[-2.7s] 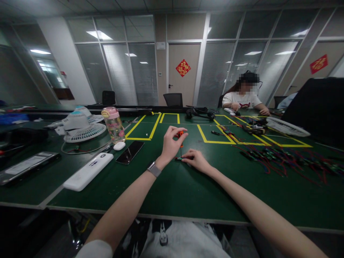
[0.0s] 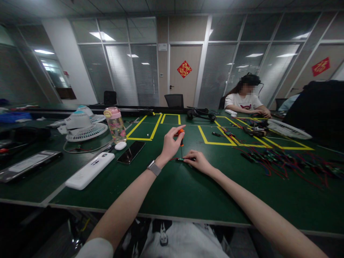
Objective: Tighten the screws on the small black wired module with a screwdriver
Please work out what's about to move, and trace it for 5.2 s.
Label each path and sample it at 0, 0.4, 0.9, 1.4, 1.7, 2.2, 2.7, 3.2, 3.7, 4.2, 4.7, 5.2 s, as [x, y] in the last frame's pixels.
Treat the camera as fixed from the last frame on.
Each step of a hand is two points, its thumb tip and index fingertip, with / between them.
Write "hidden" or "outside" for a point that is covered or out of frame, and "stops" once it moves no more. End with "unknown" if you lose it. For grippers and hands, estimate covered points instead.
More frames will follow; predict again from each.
left hand: [183, 132]/[187, 126] [181, 131]/[186, 125] [179, 131]/[185, 125] [181, 132]/[185, 125] [185, 133]/[187, 129] [190, 135]/[192, 133] [189, 135]/[188, 135] [191, 137]/[191, 135] [190, 136]/[190, 132] [195, 138]/[197, 134] [188, 133]/[192, 130] [185, 133]/[189, 130]

